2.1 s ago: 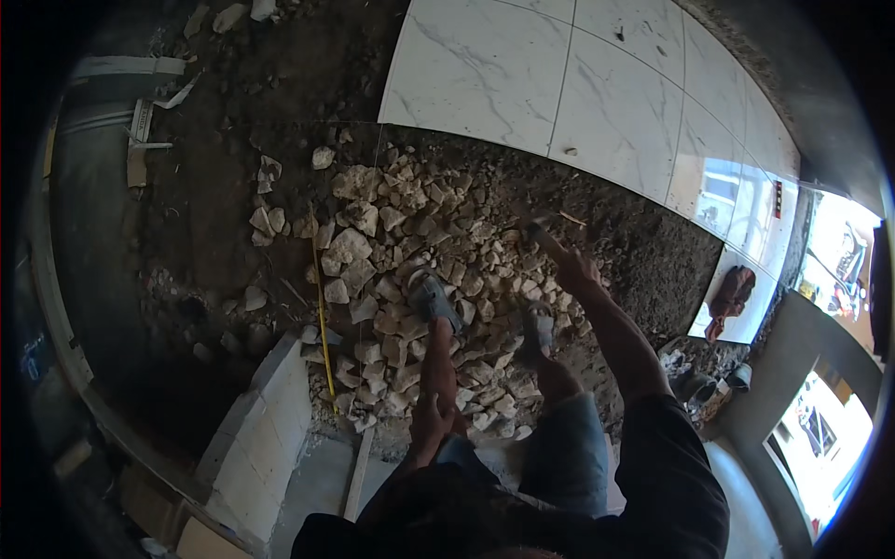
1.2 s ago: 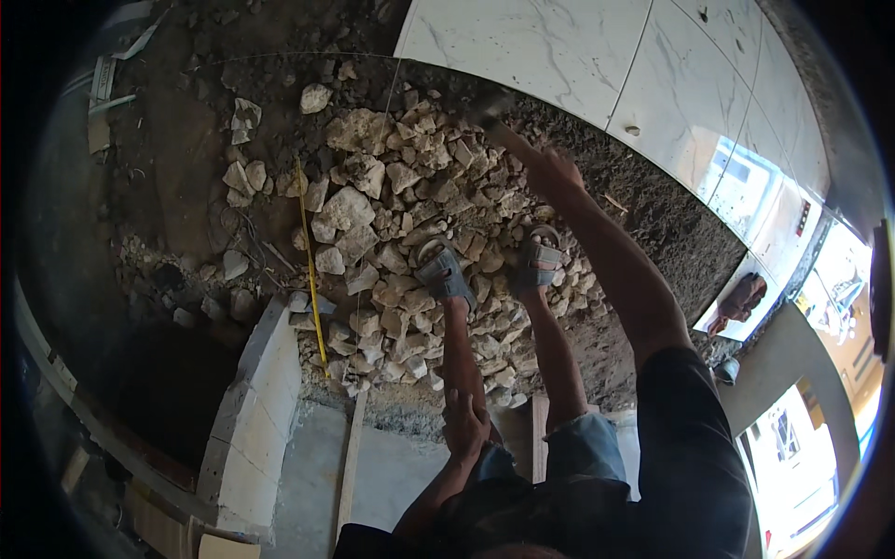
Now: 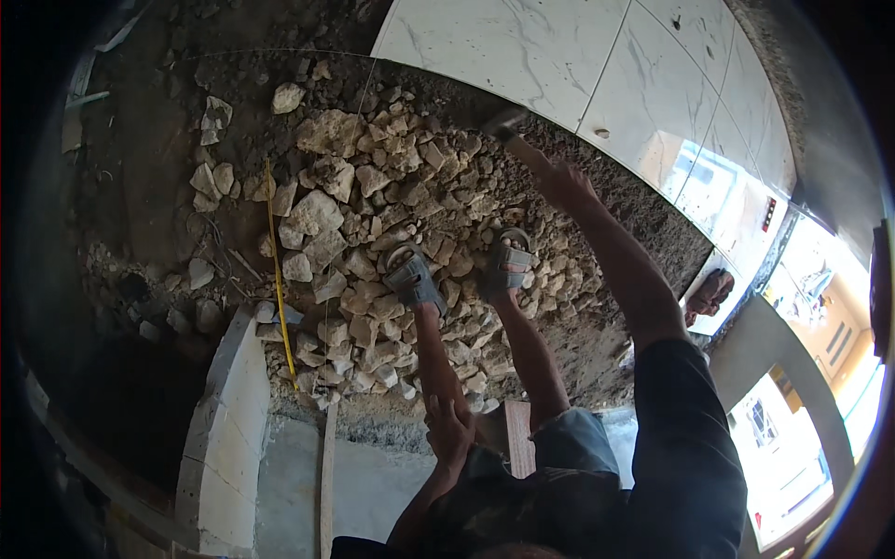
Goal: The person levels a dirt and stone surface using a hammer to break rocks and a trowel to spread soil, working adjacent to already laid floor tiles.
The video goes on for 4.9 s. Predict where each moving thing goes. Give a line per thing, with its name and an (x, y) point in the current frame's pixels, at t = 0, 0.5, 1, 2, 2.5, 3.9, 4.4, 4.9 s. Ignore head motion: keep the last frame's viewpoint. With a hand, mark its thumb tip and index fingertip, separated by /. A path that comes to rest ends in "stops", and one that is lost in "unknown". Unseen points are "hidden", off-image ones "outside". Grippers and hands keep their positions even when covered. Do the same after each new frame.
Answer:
hammer with wooden handle: (524, 148) (488, 149) (499, 185) (571, 200) (516, 142) (606, 194) (548, 153) (629, 204)
right hand: (552, 182)/(548, 172) (517, 186)/(513, 178) (528, 218)/(520, 207) (584, 225)/(581, 211) (541, 167)/(539, 162) (608, 214)/(606, 199) (567, 175)/(562, 161) (628, 219)/(627, 199)

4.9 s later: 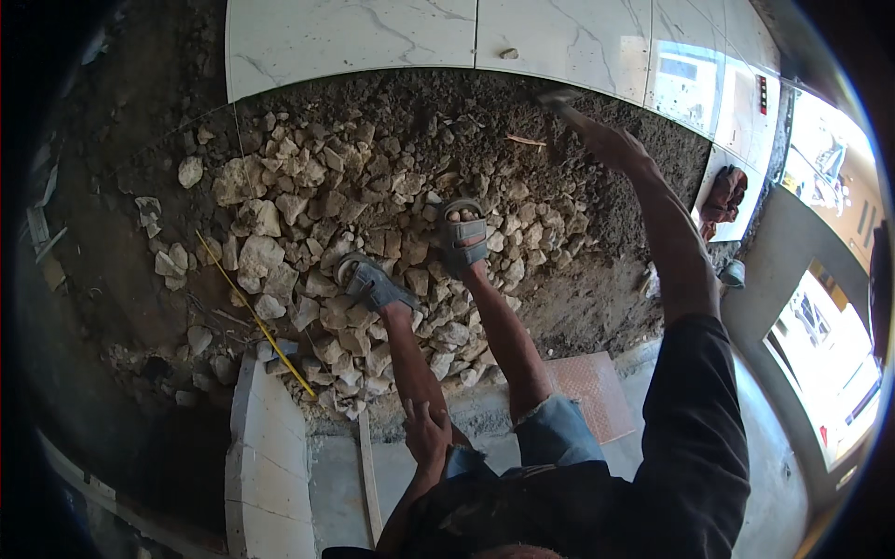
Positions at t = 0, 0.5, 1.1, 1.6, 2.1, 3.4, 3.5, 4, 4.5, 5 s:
hammer with wooden handle: (578, 122) (501, 103) (535, 184) (529, 186) (504, 189) (535, 266) (546, 276) (635, 475) outside outside
left hand: (441, 414)/(425, 405) (440, 414)/(423, 404) (434, 411)/(418, 401) (416, 406)/(400, 394) (398, 406)/(380, 395) (373, 379)/(366, 365) (368, 377)/(361, 363) (496, 452)/(519, 385) outside/(464, 509) outside
right hand: (581, 141)/(574, 116) (526, 125)/(521, 107) (543, 223)/(542, 193) (525, 217)/(529, 205) (490, 223)/(495, 233) (550, 286)/(545, 284) (553, 299)/(549, 296) (636, 498)/(626, 471) outside/(591, 558) outside/(540, 558)

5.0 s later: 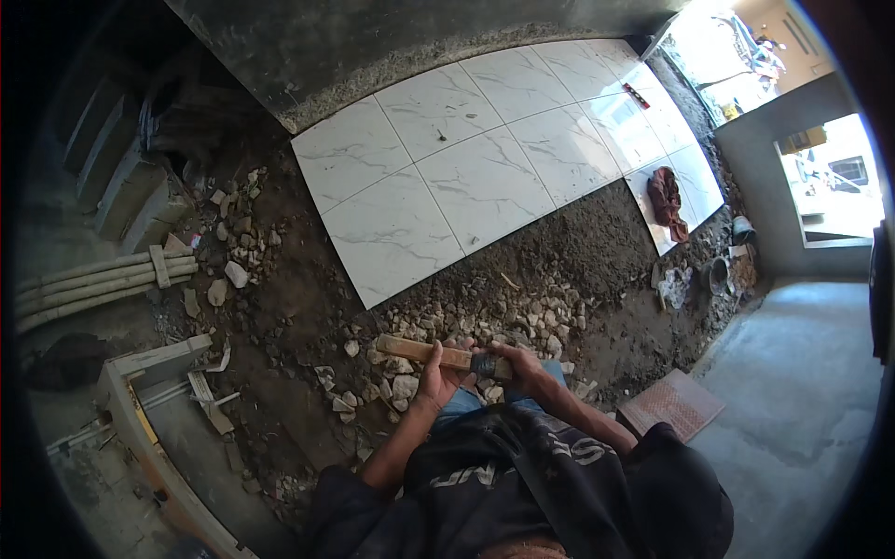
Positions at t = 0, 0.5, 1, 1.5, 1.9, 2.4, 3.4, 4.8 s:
hammer with wooden handle: (447, 358) (492, 341) (560, 311) (528, 285) (523, 289) (531, 286) (512, 303) (538, 284)
left hand: (438, 343)/(454, 343) (489, 329)/(504, 332) (498, 382)/(481, 369) (465, 384)/(453, 366) (452, 382)/(442, 365) stops
right hand: (495, 345)/(486, 352) (543, 339)/(534, 336) (594, 326)/(587, 323) (548, 302)/(542, 300) (540, 300)/(537, 301) (545, 297)/(544, 298) (528, 315)/(524, 313) (554, 298)/(551, 296)

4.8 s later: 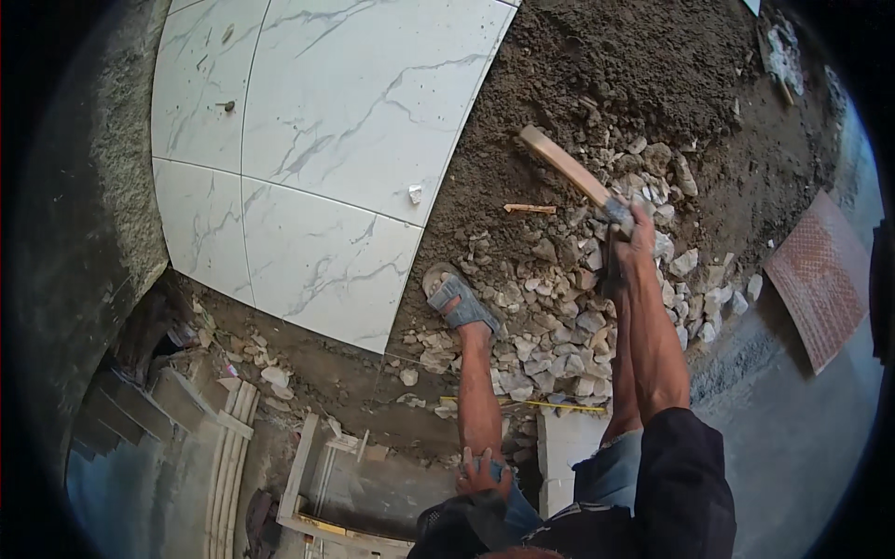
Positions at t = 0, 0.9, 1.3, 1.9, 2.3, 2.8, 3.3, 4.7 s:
hammer with wooden handle: (582, 179) (558, 208) (531, 218) (612, 216) (732, 383) hidden hidden hidden
left hand: (507, 471)/(486, 451) (506, 470)/(487, 454) (510, 468)/(493, 449) (506, 467)/(484, 447) (478, 452)/(459, 424) outside/(363, 547) outside unknown
right hand: (627, 197)/(619, 191) (605, 221)/(602, 213) (587, 227)/(580, 225) (628, 236)/(616, 233) (779, 389)/(780, 370) (732, 541)/(739, 530) (730, 528)/(733, 519) (680, 503)/(677, 504)

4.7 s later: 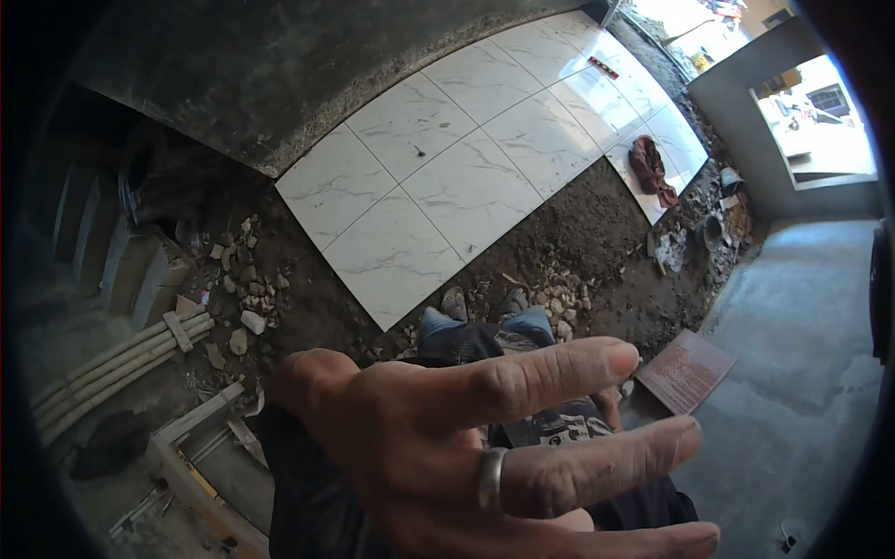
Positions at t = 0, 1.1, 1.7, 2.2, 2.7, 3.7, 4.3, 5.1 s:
hammer with wooden handle: hidden (563, 406) (554, 387) (555, 403) (546, 401) (559, 382) (543, 409) (547, 421)
left hand: outside/(662, 548) (469, 325)/(492, 341) (427, 325)/(453, 336) (503, 502)/(563, 493) (533, 505)/(579, 523) outside (544, 379)/(556, 366) (421, 366)/(428, 370)
right hand: (588, 383)/(586, 389) (562, 403)/(563, 403) (566, 382)/(569, 386) (562, 394)/(564, 396) (552, 394)/(558, 391) (571, 377)/(577, 373) (553, 403)/(556, 403) (544, 424)/(547, 428)

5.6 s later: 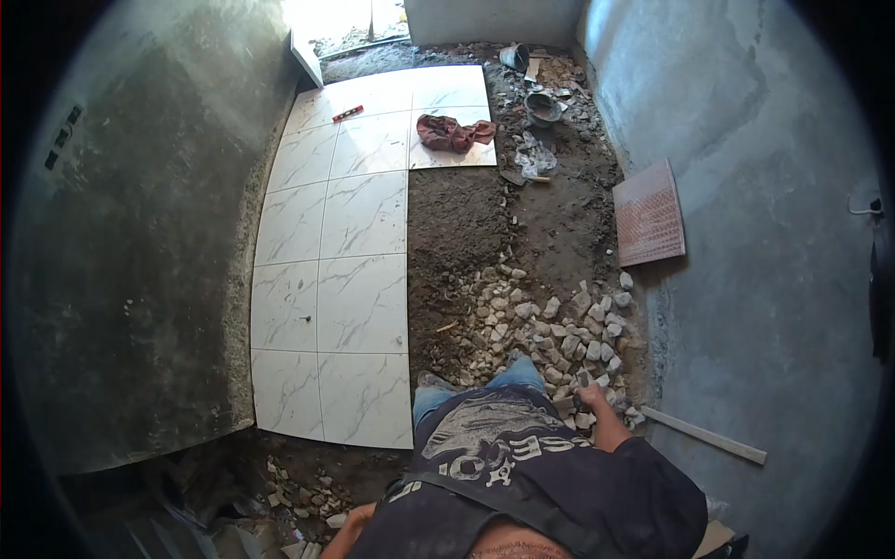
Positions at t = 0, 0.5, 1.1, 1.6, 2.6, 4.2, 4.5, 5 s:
hammer with wooden handle: (578, 390) (627, 376) (638, 375) (650, 298) (615, 247) (602, 236) stops
metal trowel with pale handle: (520, 177) (520, 177) (520, 177) (520, 177) (520, 177) (590, 211) (624, 206) (593, 185)
left hand: (406, 488)/(413, 483) (444, 450)/(440, 451) (532, 333)/(528, 325) (547, 276)/(541, 278) (563, 264)/(557, 266) (553, 242)/(548, 229) (551, 240)/(547, 226) (544, 243)/(538, 232)
right hand: (579, 392)/(585, 392) (606, 380)/(611, 376) (614, 392)/(619, 396) (635, 332)/(640, 337) (608, 275)/(608, 277) (599, 222)/(600, 220) (616, 218)/(616, 227) (597, 202)/(599, 200)

